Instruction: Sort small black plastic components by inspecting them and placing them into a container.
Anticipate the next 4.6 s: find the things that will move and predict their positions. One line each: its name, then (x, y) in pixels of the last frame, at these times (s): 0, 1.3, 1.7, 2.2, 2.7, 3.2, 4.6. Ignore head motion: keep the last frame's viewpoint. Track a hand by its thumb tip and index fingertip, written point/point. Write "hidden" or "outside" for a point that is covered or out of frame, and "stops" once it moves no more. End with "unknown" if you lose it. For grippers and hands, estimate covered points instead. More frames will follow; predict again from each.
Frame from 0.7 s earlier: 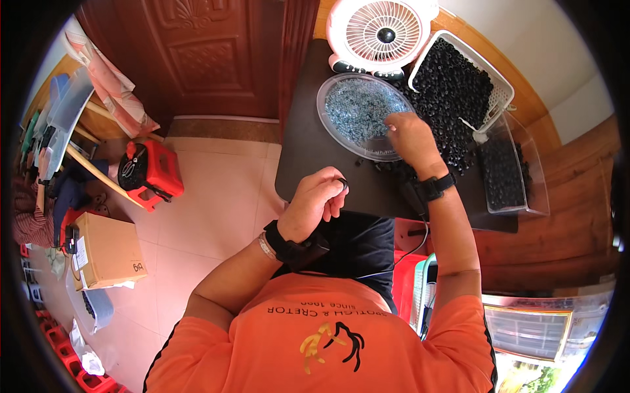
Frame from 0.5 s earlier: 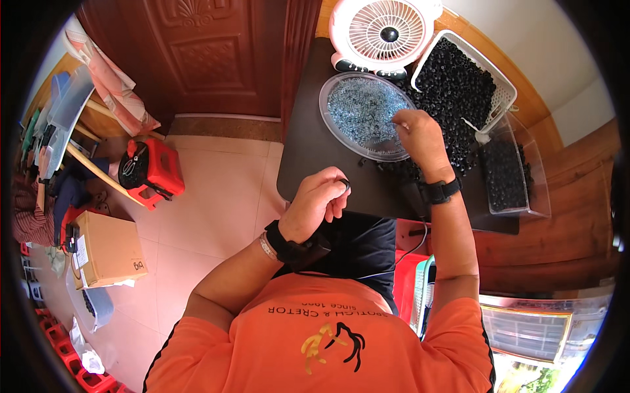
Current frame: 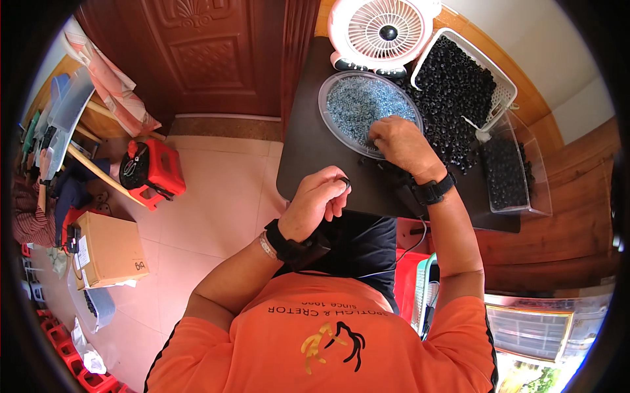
small black plastic cap: (345, 182) (340, 176) (342, 178) (359, 194) (360, 199) stops
small black plastic ring piece: (359, 163) hidden hidden (365, 179) (370, 185) (371, 191) (364, 197)
left hand: (341, 183)/(348, 190) (336, 174)/(344, 183) (338, 179)/(347, 185) (357, 193)/(364, 199) (357, 198)/(363, 204) stops
right hand: (381, 140)/(377, 136) (371, 171)/(367, 164) (369, 168)/(366, 163) (371, 181)/(366, 171) (374, 187)/(369, 181) (377, 195)/(372, 188) (369, 210)/(375, 194)

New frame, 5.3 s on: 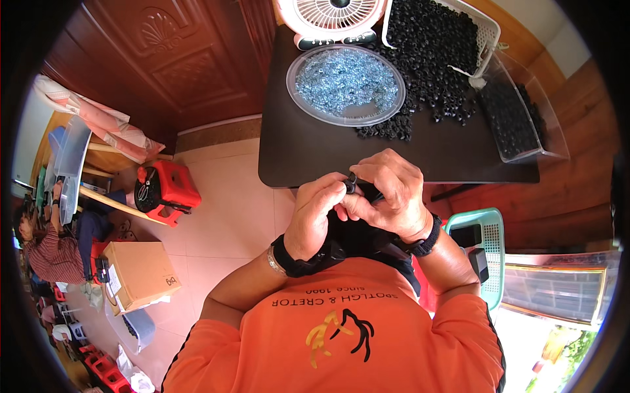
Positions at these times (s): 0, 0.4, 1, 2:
left hand: (336, 183)/(358, 194) (336, 183)/(357, 198) (339, 181)/(354, 191) (341, 175)/(352, 178)

